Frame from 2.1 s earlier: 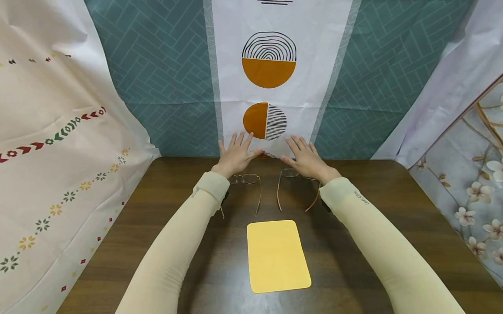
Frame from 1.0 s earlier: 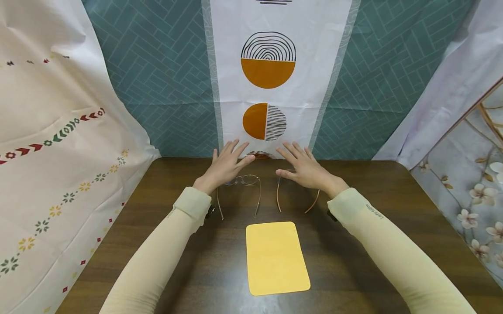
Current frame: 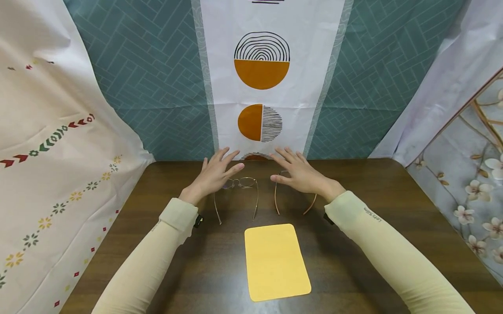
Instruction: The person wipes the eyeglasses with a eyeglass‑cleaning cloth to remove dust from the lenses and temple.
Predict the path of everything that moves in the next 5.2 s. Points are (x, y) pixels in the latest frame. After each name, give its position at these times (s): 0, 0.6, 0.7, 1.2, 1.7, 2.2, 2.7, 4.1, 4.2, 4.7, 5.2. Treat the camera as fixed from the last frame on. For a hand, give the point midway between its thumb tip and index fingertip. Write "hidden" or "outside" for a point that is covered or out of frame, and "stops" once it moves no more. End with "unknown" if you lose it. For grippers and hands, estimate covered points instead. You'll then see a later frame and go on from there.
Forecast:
left hand: (239, 158) (234, 165) (233, 166) (230, 169) (223, 169) (219, 172) (215, 177) (215, 189) (215, 189) (213, 187) (214, 183)
right hand: (269, 167) (266, 178) unknown

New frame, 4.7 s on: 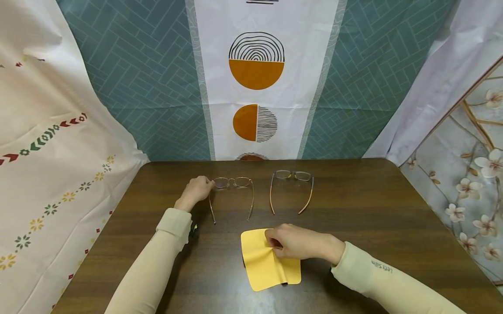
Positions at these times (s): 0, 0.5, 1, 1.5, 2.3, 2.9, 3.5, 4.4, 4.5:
thin gold wire-frame eyeglasses: (232, 185) (232, 184) (233, 182) (233, 181) (236, 178) (238, 178) (235, 175) (233, 181) (233, 181)
yellow cleaning cloth: (270, 257) (270, 255) (270, 250) (271, 244) (278, 243) (276, 243) (272, 224) (281, 220) (281, 219)
left hand: (208, 187) (209, 183) (212, 178) (213, 176) (220, 171) (225, 168) (229, 162) (235, 167) (235, 167)
right hand: (275, 249) (269, 248) (266, 239) (268, 234) (269, 231) (271, 233) (269, 219) (274, 210) (275, 209)

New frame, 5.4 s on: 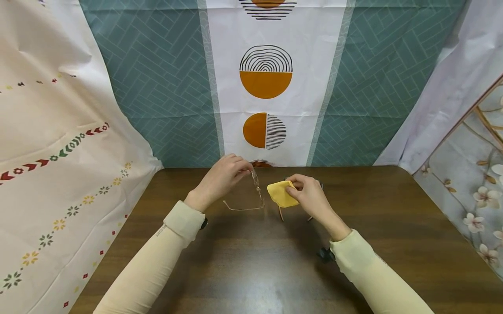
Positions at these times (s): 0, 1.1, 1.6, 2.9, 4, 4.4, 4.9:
thin gold wire-frame eyeglasses: (256, 189) (262, 189) (267, 195) (276, 200) (272, 200) (274, 201) (276, 202)
yellow cleaning cloth: (283, 194) (281, 182) (270, 175) (276, 184) (268, 175) stops
left hand: (248, 173) (251, 173) (256, 174) (261, 174) (259, 173) (261, 174) (264, 175)
right hand: (283, 186) (282, 175) (271, 179) (269, 173) (265, 179) (267, 181) (269, 182)

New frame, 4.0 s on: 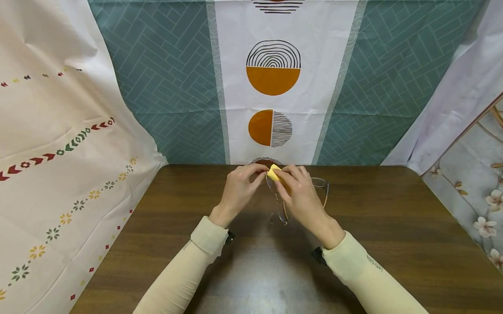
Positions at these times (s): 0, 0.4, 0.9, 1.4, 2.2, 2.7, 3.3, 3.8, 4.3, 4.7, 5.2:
yellow cleaning cloth: (274, 174) (275, 174) (277, 175) (277, 176) (274, 181) (282, 182) (298, 168) (281, 174) stops
right hand: (271, 178) (273, 180) (275, 181) (275, 183) (274, 190) (284, 187) (299, 166) (281, 180) stops

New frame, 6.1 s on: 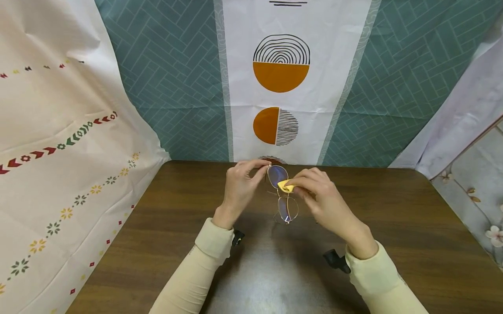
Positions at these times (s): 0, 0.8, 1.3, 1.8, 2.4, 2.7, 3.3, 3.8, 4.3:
yellow cleaning cloth: (285, 186) (288, 173) (290, 175) (288, 180) (297, 175) (291, 171) (282, 179) (278, 185) (284, 190)
left hand: (267, 165) (275, 173) (272, 170) (268, 167) (269, 167) (277, 172) (274, 171) (266, 166) (264, 164)
right hand: (288, 189) (288, 179) (291, 181) (290, 185) (298, 177) (294, 173) (283, 185) (280, 192) (288, 195)

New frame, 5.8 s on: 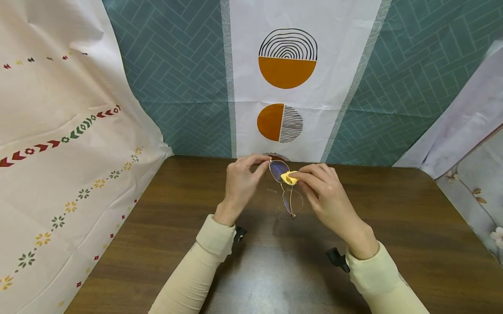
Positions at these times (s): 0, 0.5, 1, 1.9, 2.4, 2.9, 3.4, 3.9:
thin gold wire-frame eyeglasses: (284, 187) (281, 182) (280, 180) (276, 178) (274, 177) (274, 181) stops
yellow cleaning cloth: (289, 178) (297, 177) (284, 184) (285, 195) (294, 203) (291, 181) (279, 190) (277, 196)
left hand: (268, 160) (263, 157) (263, 157) (256, 155) stops
right hand: (294, 181) (300, 181) (289, 187) (287, 202) (298, 205) (294, 183) (281, 194) (280, 200)

